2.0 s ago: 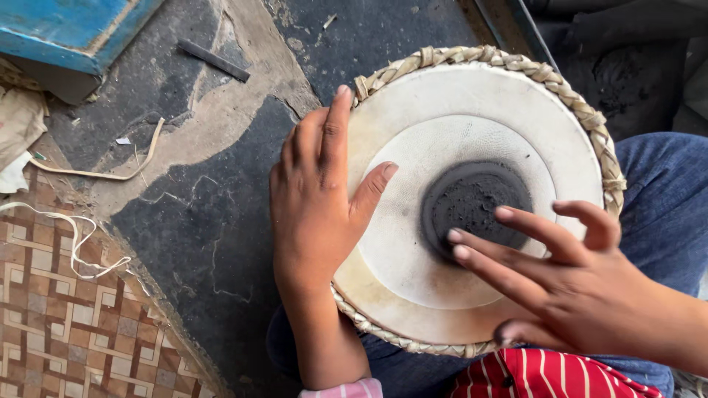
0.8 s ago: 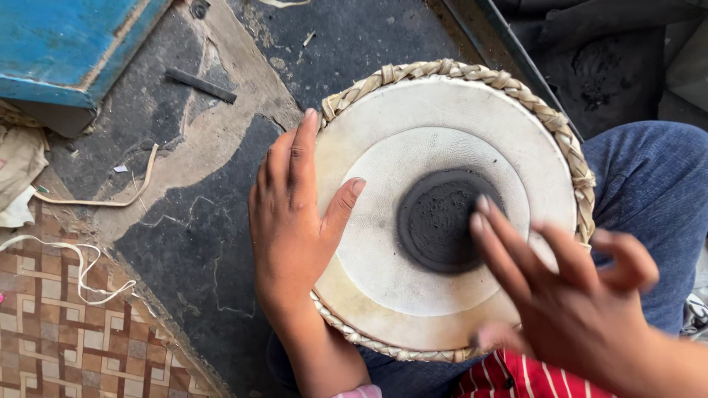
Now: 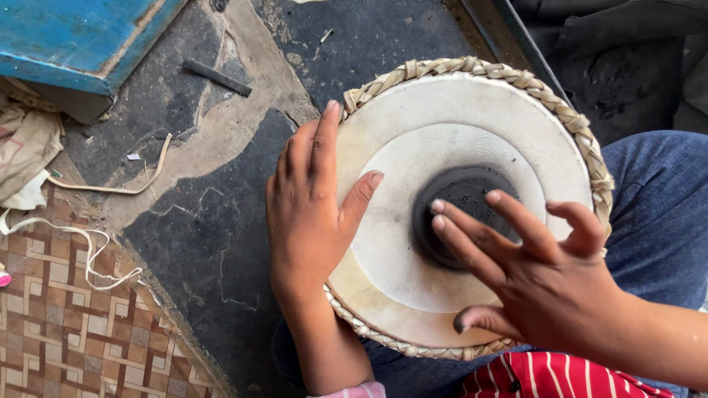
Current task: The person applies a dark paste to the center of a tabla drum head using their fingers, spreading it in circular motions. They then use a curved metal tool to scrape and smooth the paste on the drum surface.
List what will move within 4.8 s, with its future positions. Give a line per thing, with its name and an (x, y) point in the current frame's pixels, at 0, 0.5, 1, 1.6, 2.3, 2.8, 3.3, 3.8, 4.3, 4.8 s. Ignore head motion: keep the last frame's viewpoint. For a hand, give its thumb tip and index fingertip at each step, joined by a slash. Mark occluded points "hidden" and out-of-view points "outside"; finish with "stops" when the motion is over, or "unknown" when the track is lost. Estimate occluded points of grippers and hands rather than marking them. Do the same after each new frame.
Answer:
tabla drum: (461, 209) (461, 204) (464, 202) (463, 206) (462, 207) (462, 208) (455, 205) (427, 215) (438, 206) (466, 191)
left hand: (383, 177)/(329, 104) (383, 174)/(327, 102) (385, 175)/(329, 102) (385, 175)/(331, 103) (386, 176)/(331, 105) (385, 175)/(329, 104) (375, 175)/(322, 104) (337, 183)/(279, 138) (364, 182)/(314, 107) (372, 183)/(305, 127)
right hand: (453, 311)/(448, 218) (462, 339)/(479, 225) (457, 292)/(468, 196) (457, 301)/(458, 214) (451, 301)/(456, 210) (452, 348)/(453, 238) (635, 168)/(647, 111) (615, 98)/(617, 40) (622, 90)/(608, 59) (587, 208)/(633, 153)

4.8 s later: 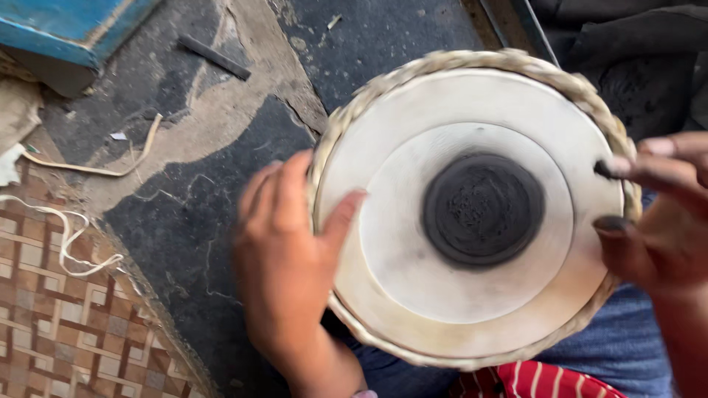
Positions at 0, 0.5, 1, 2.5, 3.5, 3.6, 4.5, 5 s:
tabla drum: (471, 210) (461, 225) (447, 224) (441, 220) (444, 220) (441, 225) (443, 222) (457, 222)
left hand: (375, 195)/(308, 131) (368, 189)/(322, 155) (387, 187)/(337, 115) (382, 188)/(334, 113) (383, 190)/(335, 114) (382, 188)/(335, 111) (384, 191)/(336, 117) (384, 189)/(342, 117)
right hand: (591, 236)/(642, 184) (536, 192)/(561, 110) (471, 329)/(439, 222) (480, 332)/(457, 231) (456, 339)/(437, 235) (466, 322)/(450, 229) (469, 355)/(451, 238) (470, 326)/(461, 227)

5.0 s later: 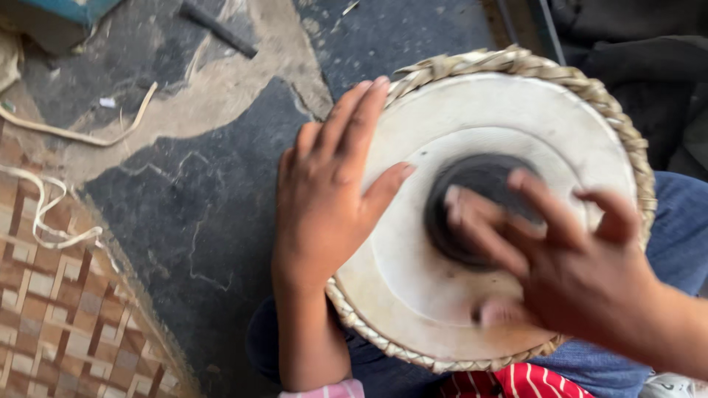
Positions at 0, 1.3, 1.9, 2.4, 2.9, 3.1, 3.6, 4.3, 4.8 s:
tabla drum: (487, 212) (483, 221) (474, 213) (476, 212) (473, 214) (475, 213) (479, 213) (475, 217) (459, 220)
left hand: (409, 172)/(375, 87) (414, 172)/(382, 87) (405, 161)/(366, 93) (399, 162)/(359, 93) (394, 164)/(353, 97) (395, 164)/(354, 95) (396, 164)/(357, 94) (392, 168)/(360, 100) (418, 155)/(407, 87)
right hand: (483, 320)/(483, 218) (531, 355)/(553, 254) (553, 289)/(556, 202) (546, 305)/(525, 236) (475, 315)/(455, 233) (502, 334)/(489, 237) (504, 321)/(479, 231) (491, 300)/(478, 222) outside

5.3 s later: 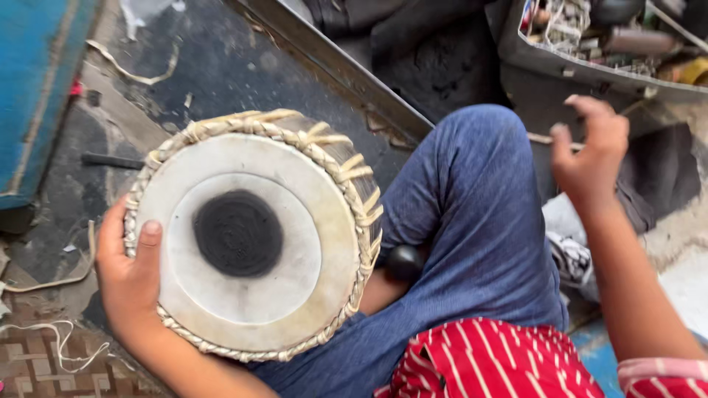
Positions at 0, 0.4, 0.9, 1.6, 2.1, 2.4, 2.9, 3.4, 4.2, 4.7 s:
curved metal scraper blade: hidden hidden hidden outside (411, 248) (526, 245) (563, 268) (496, 277) (483, 298) (411, 259)
left hand: (153, 227)/(128, 204) (154, 215)/(134, 195) (150, 213)/(119, 195) (140, 256)/(120, 243) (417, 266)/(432, 256) (422, 281)/(419, 276) (443, 296)/(444, 292) (441, 303)/(442, 300) (399, 325)/(392, 326) (398, 326)/(355, 298)
right hand: (558, 138)/(567, 116) (494, 8)/outside outside (530, 45)/(535, 39) (549, 384)/(490, 327) (636, 380)/(502, 391) (673, 337)/outside (621, 319)/(636, 382) (461, 290)/(434, 277) (437, 273)/(414, 259)

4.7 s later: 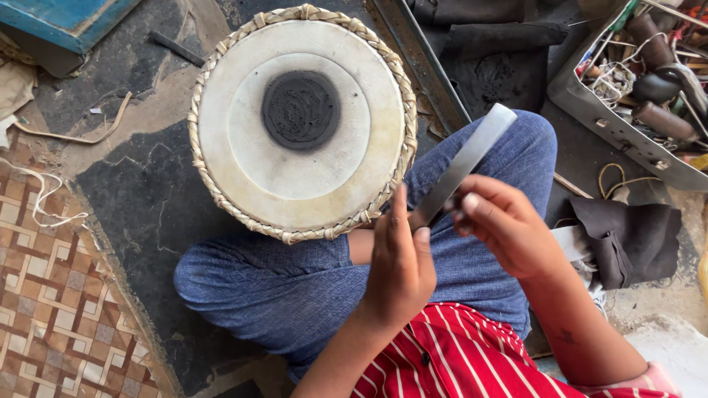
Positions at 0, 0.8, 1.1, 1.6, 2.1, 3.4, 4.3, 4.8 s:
curved metal scraper blade: (462, 166) (481, 184) (462, 193) (439, 178) (379, 177) (347, 160) (335, 69) (329, 64)
left hand: (426, 231)/(400, 188) (461, 238)/(439, 202) (442, 246)/(419, 209) (425, 237)/(402, 199) (327, 216)/(319, 183) (277, 180)/(273, 166) (270, 112)/(266, 94) (265, 113)/(259, 97)
right hand: (469, 201)/(448, 190) (523, 68)/(518, 71) (512, 58)/(516, 51) (521, 65)/(514, 41) (448, 169)/(426, 158) (449, 198)/(422, 170) (446, 145)/(425, 113) (441, 131)/(417, 99)

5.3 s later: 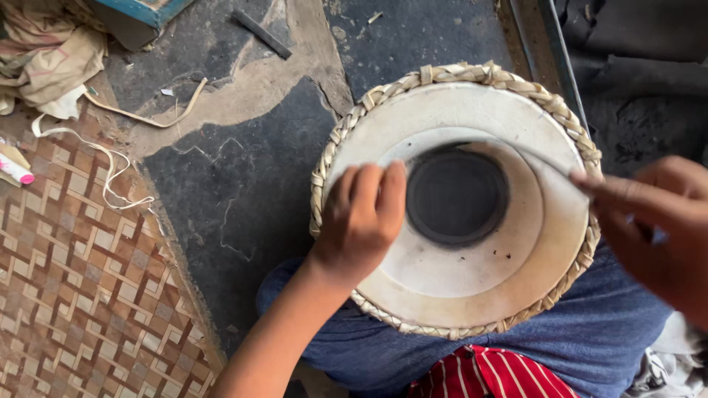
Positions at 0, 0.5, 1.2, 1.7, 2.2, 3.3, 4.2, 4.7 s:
curved metal scraper blade: (490, 140) (503, 141) (498, 223) (505, 206) (487, 173) (511, 166) (521, 165) (506, 188)
left hand: (394, 190)/(398, 174) (409, 191)/(412, 175) (396, 244)/(403, 224) (403, 249)/(407, 228) (390, 235)/(393, 213) (412, 206)/(421, 189) (423, 217)/(428, 196) (414, 231)/(422, 208)
right hand: (609, 230)/(601, 203) (610, 247)/(601, 214) (592, 292)/(573, 255) (601, 279)/(584, 242) (593, 254)/(579, 228) (603, 256)/(592, 225) (620, 255)/(609, 226) (614, 266)/(601, 243)

